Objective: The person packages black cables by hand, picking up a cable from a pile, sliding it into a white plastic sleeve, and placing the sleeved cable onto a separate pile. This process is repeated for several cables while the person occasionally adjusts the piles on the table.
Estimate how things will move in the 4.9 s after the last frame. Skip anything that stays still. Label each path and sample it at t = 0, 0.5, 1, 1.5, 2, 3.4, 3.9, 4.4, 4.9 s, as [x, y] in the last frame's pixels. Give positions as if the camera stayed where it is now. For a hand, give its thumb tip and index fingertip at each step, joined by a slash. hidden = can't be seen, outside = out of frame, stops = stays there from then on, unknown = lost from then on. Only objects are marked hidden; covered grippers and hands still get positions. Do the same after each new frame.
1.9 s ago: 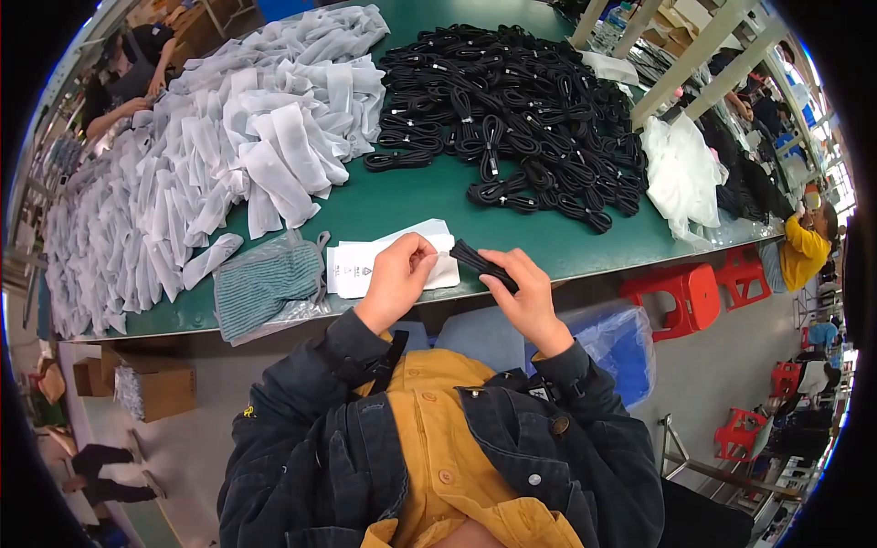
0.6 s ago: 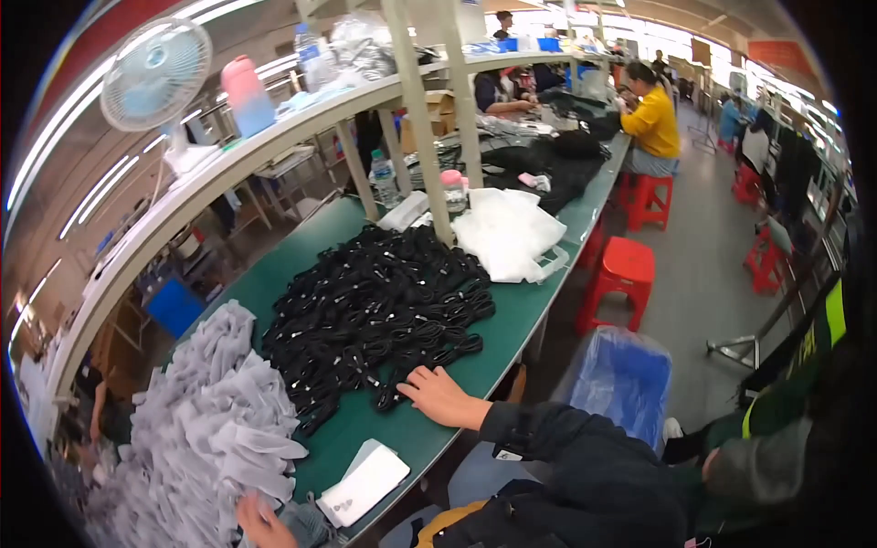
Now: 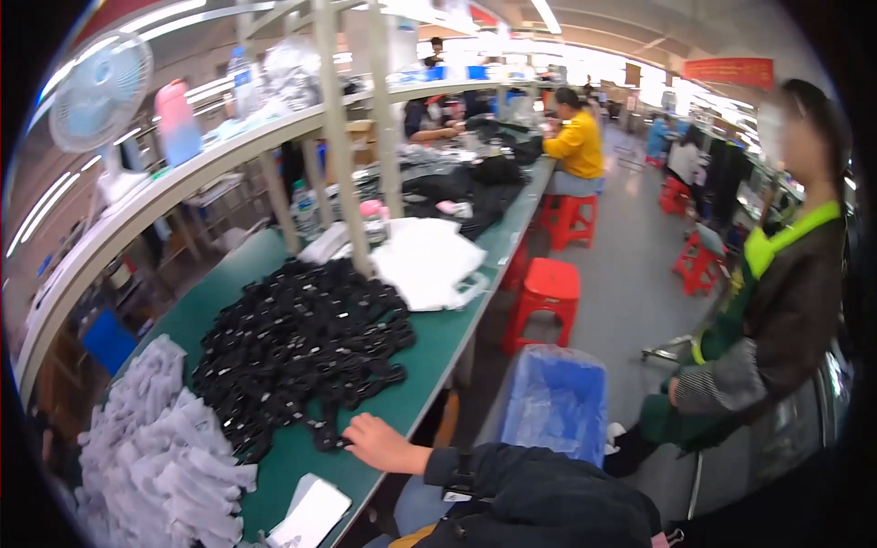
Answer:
coiled black cable: [343, 440] [339, 440] [341, 442] [342, 443] [342, 449] [347, 489] [344, 489] [334, 506] hidden
white plastic sleeve: hidden hidden hidden hidden hidden [309, 527] [309, 520] [308, 524] [236, 486]
left hand: outside [317, 511]/[312, 504] [326, 512]/[324, 508] [324, 512]/[318, 512] [321, 514]/[319, 516] [321, 510]/[316, 509] [322, 506]/[318, 505] [322, 510]/[318, 511] [201, 486]/[201, 478]
right hand: [349, 450]/[348, 438] [346, 450]/[346, 438] [348, 452]/[346, 440] [349, 450]/[348, 438] [348, 451]/[347, 441] [362, 486]/[356, 479] [365, 485]/[349, 476] [350, 506]/[338, 496] [319, 468]/[307, 451]

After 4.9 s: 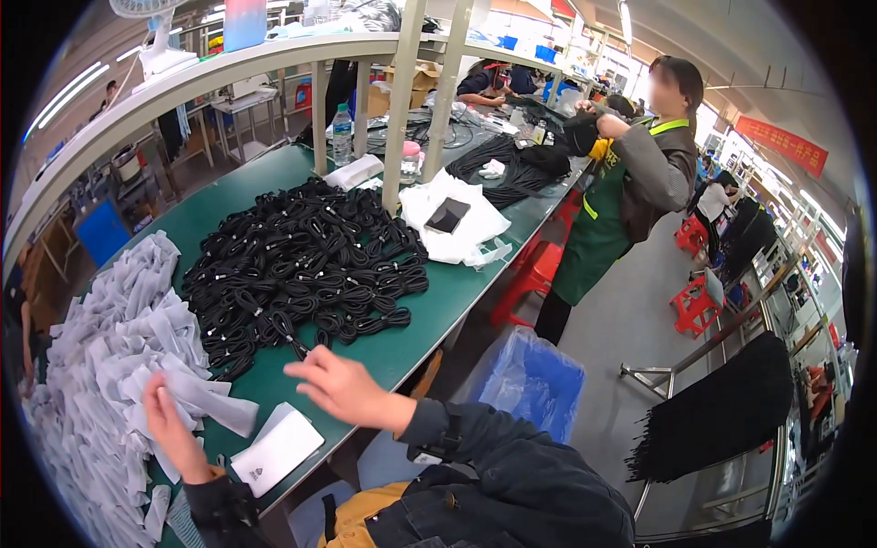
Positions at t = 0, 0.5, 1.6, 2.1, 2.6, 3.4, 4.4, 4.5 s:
white plastic sleeve: [208, 401] [193, 414] stops
coiled black cable: [323, 341] [325, 363] hidden [325, 424] [329, 443] hidden hidden hidden
white plastic sleeve: hidden [275, 453] [281, 455] [279, 458] [275, 461] [172, 389] [226, 386] [226, 386]
coiled black cable: hidden hidden hidden hidden hidden [349, 328] [358, 335] [359, 345]
left hand: [171, 395]/[174, 386] [300, 451]/[296, 448] [300, 444]/[295, 441] [298, 443]/[294, 442] [304, 449]/[301, 447] [161, 411]/[152, 397] [303, 436]/[299, 439] [303, 430]/[299, 432]
right hand: [302, 399]/[295, 378] [336, 380]/[332, 366] unknown

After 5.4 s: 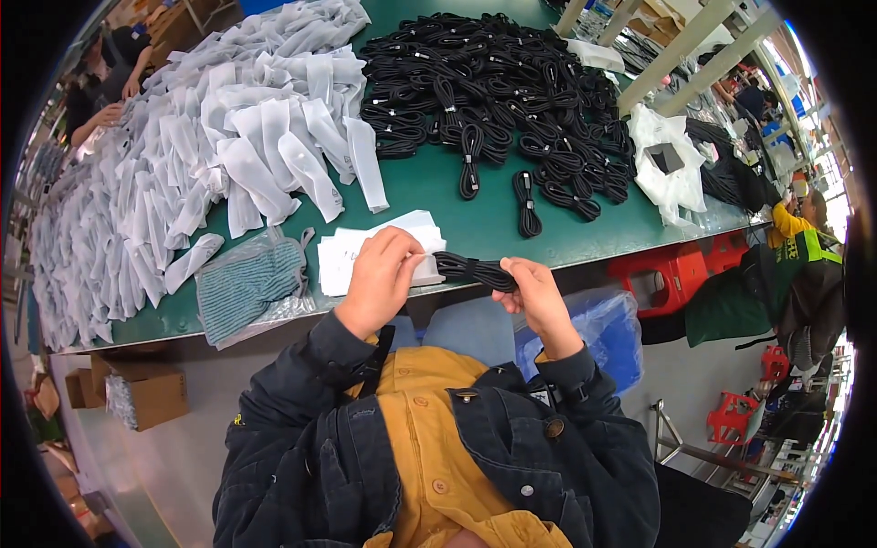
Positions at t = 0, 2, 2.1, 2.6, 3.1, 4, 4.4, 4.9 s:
coiled black cable: hidden hidden hidden [507, 171] [481, 203] [494, 207] [495, 210] [503, 210]
left hand: [419, 260]/[414, 256] [244, 121]/[231, 103] [276, 136]/[264, 98] [305, 194]/[320, 156] [339, 215]/[361, 171] [367, 189]/[385, 139] [281, 218]/[288, 187] [256, 300]/[245, 278]
right hand: [502, 258]/[495, 279] [410, 136]/[411, 107] [433, 156]/[440, 120] [481, 172]/[472, 137] [476, 220]/[482, 191] [487, 222]/[496, 200] [489, 223]/[500, 202] [499, 224]/[503, 206]

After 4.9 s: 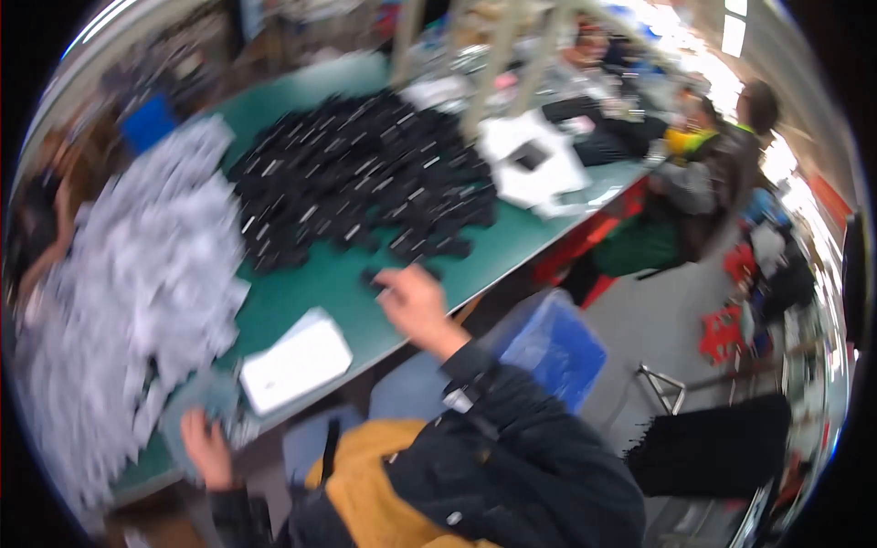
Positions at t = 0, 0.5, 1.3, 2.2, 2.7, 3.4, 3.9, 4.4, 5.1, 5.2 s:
coiled black cable: [382, 282] [386, 291] [366, 344] [346, 354] hidden hidden hidden hidden hidden hidden
white plastic sleeve: hidden [294, 366] [298, 364] [307, 376] [228, 311] [222, 302] stops
coiled black cable: [413, 263] [413, 263] [413, 263] [413, 263] [413, 263] [402, 260] [394, 268] stops
left hand: [217, 431]/[201, 415] [329, 357]/[325, 347] [330, 350]/[325, 348] [316, 351]/[310, 353] [190, 300]/[196, 293] [319, 387]/[298, 336] [319, 390]/[295, 342] [318, 382]/[294, 343] [317, 390]/[291, 343] [317, 390]/[291, 342]
right hand: [385, 296]/[381, 279] [386, 302]/[384, 285] [378, 353]/[365, 334] [347, 381]/[338, 362] [353, 323]/[350, 295] [406, 286]/[409, 264] [400, 287]/[403, 269] unknown

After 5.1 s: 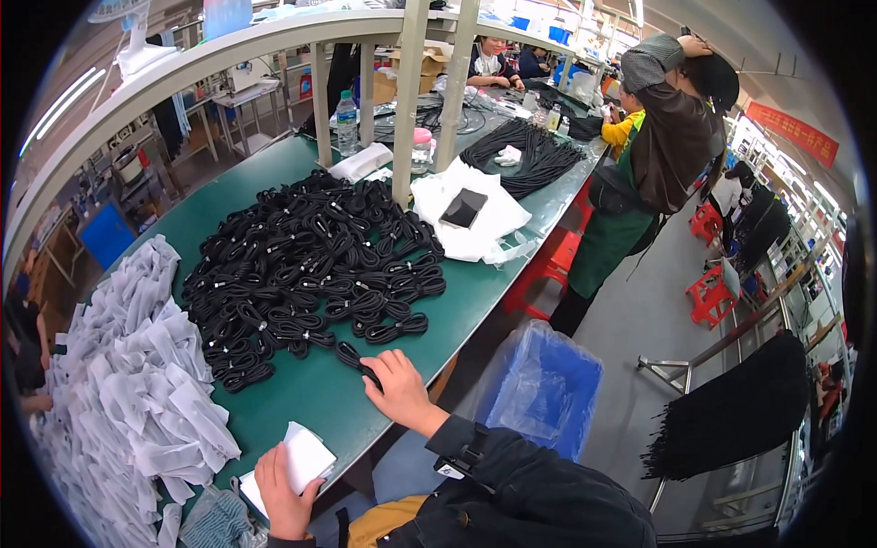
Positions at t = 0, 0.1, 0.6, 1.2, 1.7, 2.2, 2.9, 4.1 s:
coiled black cable: [357, 362] [357, 362] [359, 361] [369, 349] [369, 358] [333, 434] [334, 451] hidden
white plastic sleeve: [290, 466] [290, 466] [290, 466] [290, 466] [292, 473] [289, 473] [285, 475] [216, 391]
left hand: [318, 486]/[281, 448] [318, 485]/[281, 448] [321, 484]/[280, 446] [293, 462]/[285, 454] [324, 450]/[318, 448] [313, 452]/[309, 451] [316, 458]/[313, 461] [315, 479]/[286, 440]

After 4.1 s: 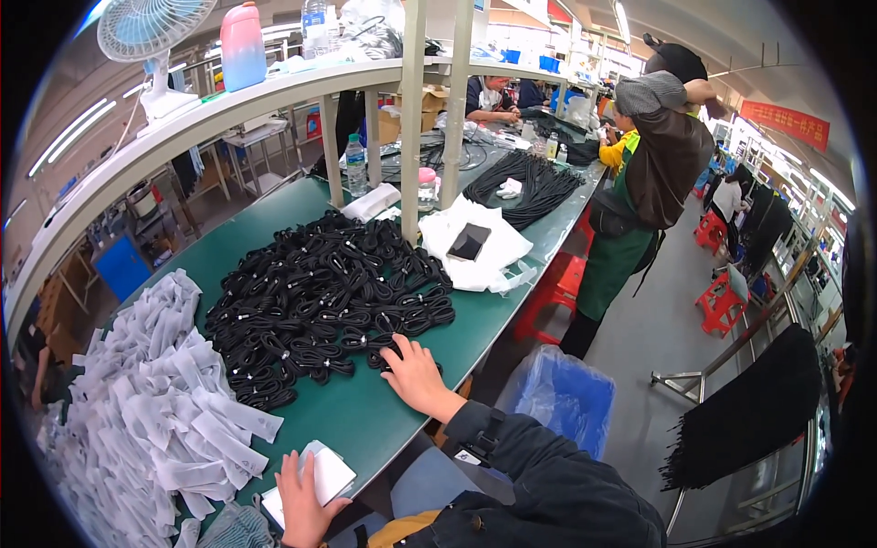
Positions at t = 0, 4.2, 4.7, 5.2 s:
coiled black cable: [404, 363] [402, 384] [399, 382] [408, 371]
right hand: [389, 376]/[386, 354] [386, 406]/[381, 393] [383, 404]/[377, 391] [399, 398]/[393, 386]

